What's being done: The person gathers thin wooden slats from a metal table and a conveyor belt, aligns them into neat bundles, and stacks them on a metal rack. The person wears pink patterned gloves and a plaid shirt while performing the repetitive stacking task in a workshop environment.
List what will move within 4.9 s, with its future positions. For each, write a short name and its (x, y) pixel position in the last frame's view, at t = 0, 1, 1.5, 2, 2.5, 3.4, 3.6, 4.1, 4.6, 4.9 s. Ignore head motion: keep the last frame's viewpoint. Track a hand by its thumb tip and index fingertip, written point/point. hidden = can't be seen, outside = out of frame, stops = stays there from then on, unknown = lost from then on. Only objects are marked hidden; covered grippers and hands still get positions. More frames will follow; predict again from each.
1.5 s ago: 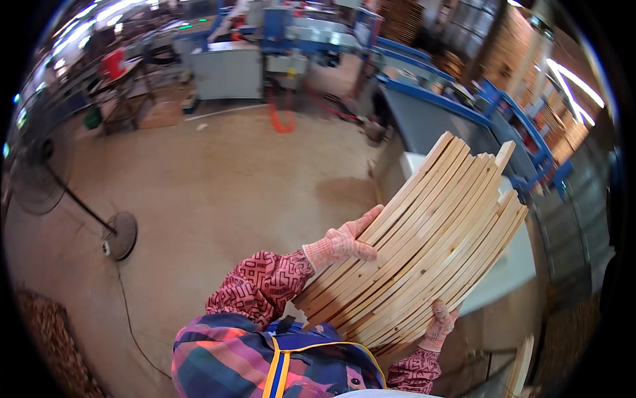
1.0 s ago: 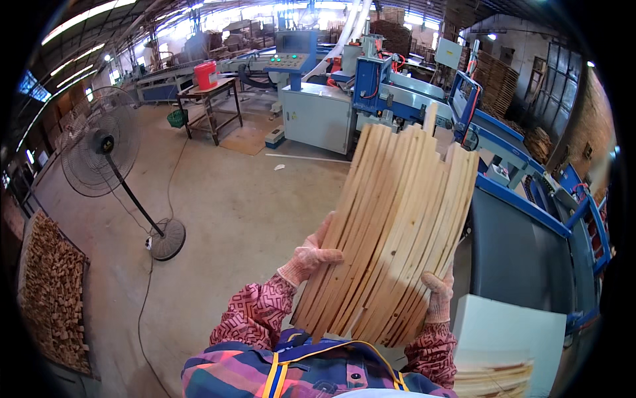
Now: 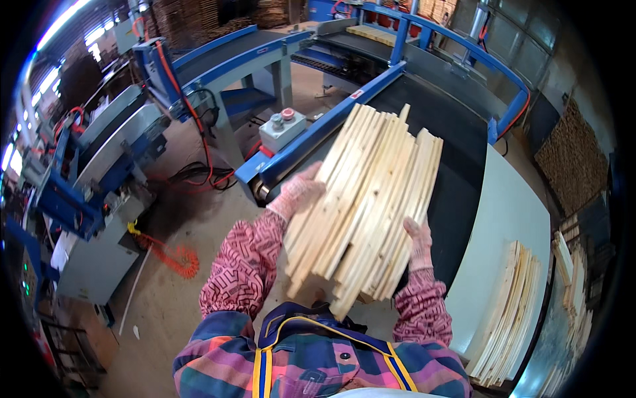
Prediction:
bundle of pale wooden slats: (363, 204) (352, 216) (344, 194) (344, 194) (344, 194) hidden hidden hidden hidden hidden
bundle of yellowish wooden slats: (507, 313) (507, 313) (518, 342) (468, 292) (509, 256) stops
left hand: (328, 188)/(326, 164) (338, 173)/(343, 165) (390, 221)/(399, 200) (397, 228)/(391, 209) (409, 230)/(402, 206) (491, 315)/(493, 291) (533, 339)/(537, 321) (561, 336)/(568, 318) (561, 310)/(564, 291) (562, 280)/(562, 261)
right hand: (417, 222)/(426, 206) (412, 279)/(427, 272) (544, 357)/(551, 355) (487, 313)/(494, 312) (446, 309)/(457, 299) outside unknown

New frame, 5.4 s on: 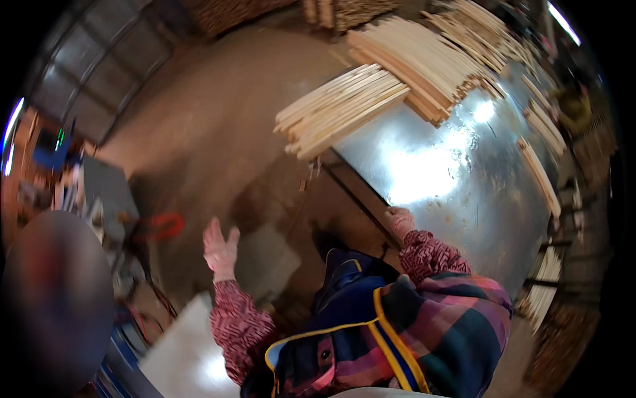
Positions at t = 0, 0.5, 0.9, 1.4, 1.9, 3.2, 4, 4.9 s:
left hand: (235, 233)/(215, 221) (196, 214)/(199, 211) (192, 126)/(197, 126) (256, 62)/(258, 63) (297, 28)/(298, 30) outside (458, 3)/(456, 6) outside
right hand: (385, 213)/(387, 210) (366, 123)/(359, 131) (374, 110)/(393, 124) (298, 40)/(303, 44) (343, 35)/(346, 39) (442, 8)/(443, 11) (474, 12)/(477, 17) (477, 13)/(478, 18)

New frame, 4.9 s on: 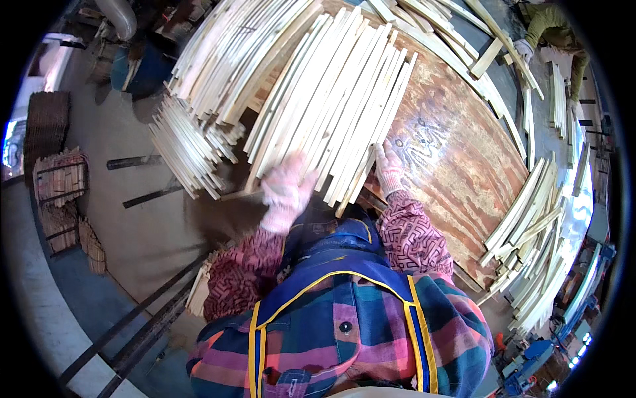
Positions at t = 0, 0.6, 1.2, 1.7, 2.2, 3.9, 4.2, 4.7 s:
small bunch of wooden slats: (378, 115) (380, 94) (524, 230) (500, 318) (516, 324) (554, 258) (551, 269) (553, 270)
long pale wooden slat: hidden hidden (550, 278) (550, 278) (559, 260) (551, 259) (545, 264) (557, 260)
left hand: (319, 179)/(298, 153) (345, 135)/(346, 96) (458, 223)/(476, 182) (489, 290)/(497, 294) (534, 280)/(535, 272) (535, 266)/(536, 253) (524, 278)/(528, 256) (519, 289)/(521, 278)
right hand: (378, 144)/(382, 139) (387, 226)/(392, 221) (441, 299)/(446, 292) (469, 309)/(490, 301) (495, 323)/(499, 324) (530, 270)/(527, 268) (527, 286)/(525, 283) (528, 281)/(530, 277)

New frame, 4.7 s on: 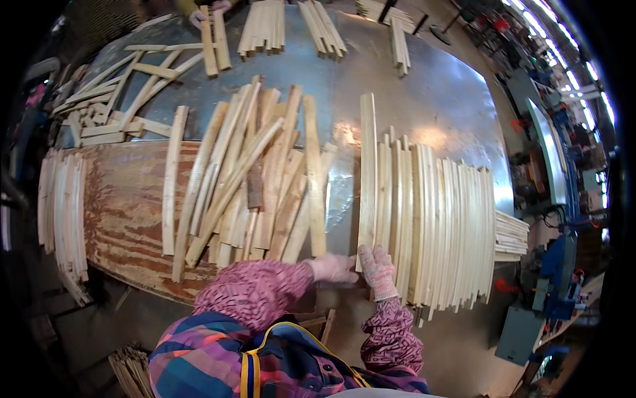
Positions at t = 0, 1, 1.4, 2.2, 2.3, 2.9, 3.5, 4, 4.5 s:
wide bundle of pale wooden slats: (72, 214) (72, 214) (72, 214) (73, 225) (77, 224) (84, 256) (88, 265) (100, 244) (132, 268)
left hand: (353, 277)/(356, 257) (191, 347)/(192, 328) (106, 320)/(98, 306) (61, 241)/(59, 233) (67, 231)/(65, 223) (84, 277)/(87, 272) (83, 279)/(89, 277) (90, 244)/(97, 241) (120, 237)/(132, 240)
right hand: (361, 255)/(360, 247) (190, 305)/(192, 292) (104, 291)/(106, 285) (87, 224)/(92, 213) (86, 228)/(90, 216) (81, 278)/(93, 264) (89, 297)/(102, 279) (91, 290)/(109, 285) (124, 311)/(142, 318)

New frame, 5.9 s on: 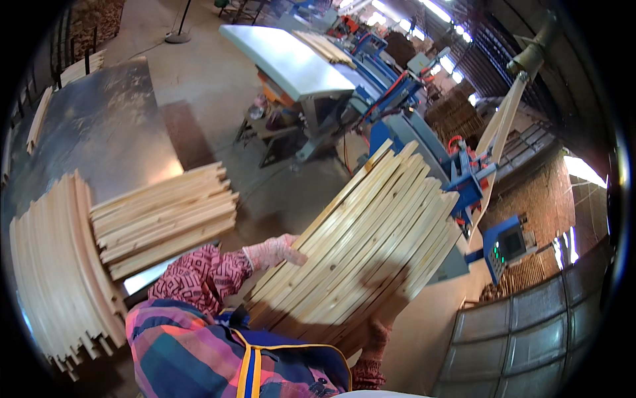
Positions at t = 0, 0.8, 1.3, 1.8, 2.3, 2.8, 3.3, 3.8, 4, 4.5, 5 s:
wide bundle of pale wooden slats: (360, 249) (326, 224) (305, 255) (321, 232) (312, 211) (329, 240) (345, 256) (324, 267) (325, 275) (320, 281) (320, 281)
few tan wooden slats: hidden hidden hidden hidden hidden hidden hidden hidden hidden (387, 218) (390, 183)
left hand: (321, 240)/(330, 229) (280, 234)/(284, 228) (264, 278)/(237, 246) (295, 282)/(296, 251) (262, 232)/(275, 231) (203, 111)/(209, 119) (242, 97)/(248, 105) (329, 103)/(335, 107) (369, 134)/(380, 138) (373, 159)/(379, 169) (384, 159)/(395, 167)
right hand: (392, 295)/(399, 285) (373, 271)/(377, 243) (363, 262)/(361, 243) (374, 220)/(380, 223) (369, 228)/(373, 236) (366, 220)/(378, 232) (382, 221)/(384, 252) (348, 242)/(354, 270) (349, 246)/(343, 280) (379, 224)/(373, 250) (383, 179)/(377, 200)

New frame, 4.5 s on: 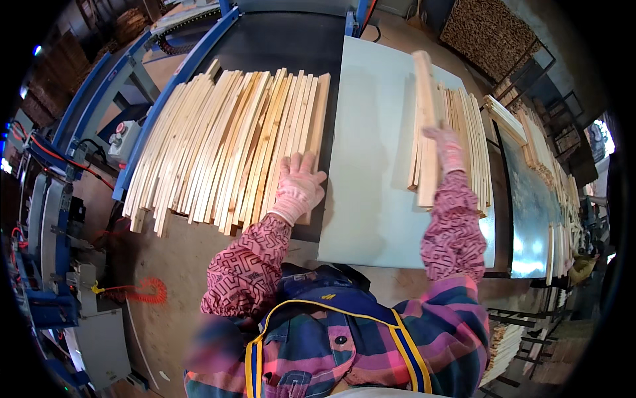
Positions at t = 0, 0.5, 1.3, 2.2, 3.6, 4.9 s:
few tan wooden slats: (428, 129) (339, 146) (325, 146) stops
red marking crayon: hidden hidden hidden (155, 165) hidden (177, 143)
left hand: (316, 188)/(318, 172) (310, 174)/(300, 154) (170, 169)/(166, 160) (150, 175)/(147, 161) (155, 187)/(154, 174) (136, 177)/(133, 166)
right hand: (425, 133)/(435, 128) (330, 157)/(350, 148) (417, 137)/(432, 130) (154, 171)/(159, 153) (208, 123)/(213, 124) (171, 144)/(180, 139)

